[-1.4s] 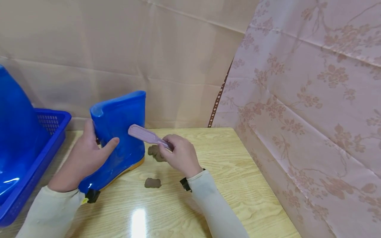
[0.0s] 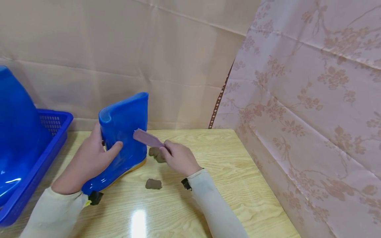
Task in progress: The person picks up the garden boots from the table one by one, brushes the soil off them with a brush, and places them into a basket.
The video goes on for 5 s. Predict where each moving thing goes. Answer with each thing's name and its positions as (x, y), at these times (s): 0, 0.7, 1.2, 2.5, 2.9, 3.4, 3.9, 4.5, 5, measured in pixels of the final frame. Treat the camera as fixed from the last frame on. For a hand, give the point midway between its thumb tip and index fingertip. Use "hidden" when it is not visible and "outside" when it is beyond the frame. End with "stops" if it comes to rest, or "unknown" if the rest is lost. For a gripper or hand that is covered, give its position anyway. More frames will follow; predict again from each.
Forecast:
blue rubber garden boot: (123, 142) (120, 141) (120, 141) (121, 138) (123, 139) (124, 137) (117, 139) (115, 140) (125, 139)
mauve cleaning brush: (153, 141) (159, 128) (159, 126) (169, 121) (170, 120) (174, 118) (175, 126) (170, 126) (159, 138)
left hand: (118, 129) (114, 128) (115, 132) (102, 125) (108, 129) (104, 129) (101, 126) (101, 126) (118, 140)
right hand: (163, 151) (170, 143) (168, 143) (174, 139) (175, 138) (177, 136) (178, 136) (173, 130) (163, 136)

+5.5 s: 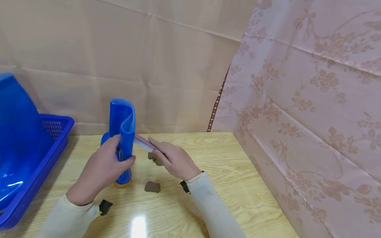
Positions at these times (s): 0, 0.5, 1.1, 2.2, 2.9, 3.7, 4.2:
blue rubber garden boot: (122, 137) (111, 140) (112, 144) (111, 145) stops
mauve cleaning brush: (148, 145) (159, 129) (145, 144) (141, 140) (127, 145) stops
brown soil clump: hidden (119, 140) (116, 146) (106, 140) (107, 148) stops
left hand: (133, 147) (112, 140) (111, 140) (92, 129) (106, 132) (101, 127) (100, 125)
right hand: (153, 146) (164, 138) (153, 150) (149, 148) (139, 150) stops

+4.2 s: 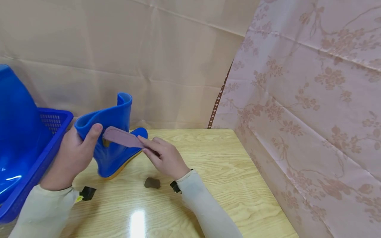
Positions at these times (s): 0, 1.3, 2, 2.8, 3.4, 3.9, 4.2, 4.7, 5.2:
mauve cleaning brush: (127, 139) (129, 142) (132, 139) (134, 139) (132, 141) (137, 138) (132, 141) (136, 140) (134, 142)
left hand: (99, 120) (104, 123) (101, 123) (101, 123) (106, 124) (99, 122) (103, 123) (95, 119) (102, 122)
right hand: (141, 145) (142, 145) (145, 144) (147, 143) (146, 144) (149, 142) (147, 144) stops

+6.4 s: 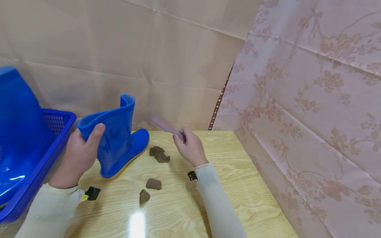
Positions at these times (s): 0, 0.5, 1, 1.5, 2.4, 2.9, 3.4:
mauve cleaning brush: (168, 128) (168, 123) (165, 125) (168, 131) (190, 142) (191, 150) (191, 156)
left hand: (100, 123) (102, 123) (107, 126) stops
right hand: (176, 137) (175, 135) (172, 138) (175, 143) (193, 150) (194, 160) (192, 145)

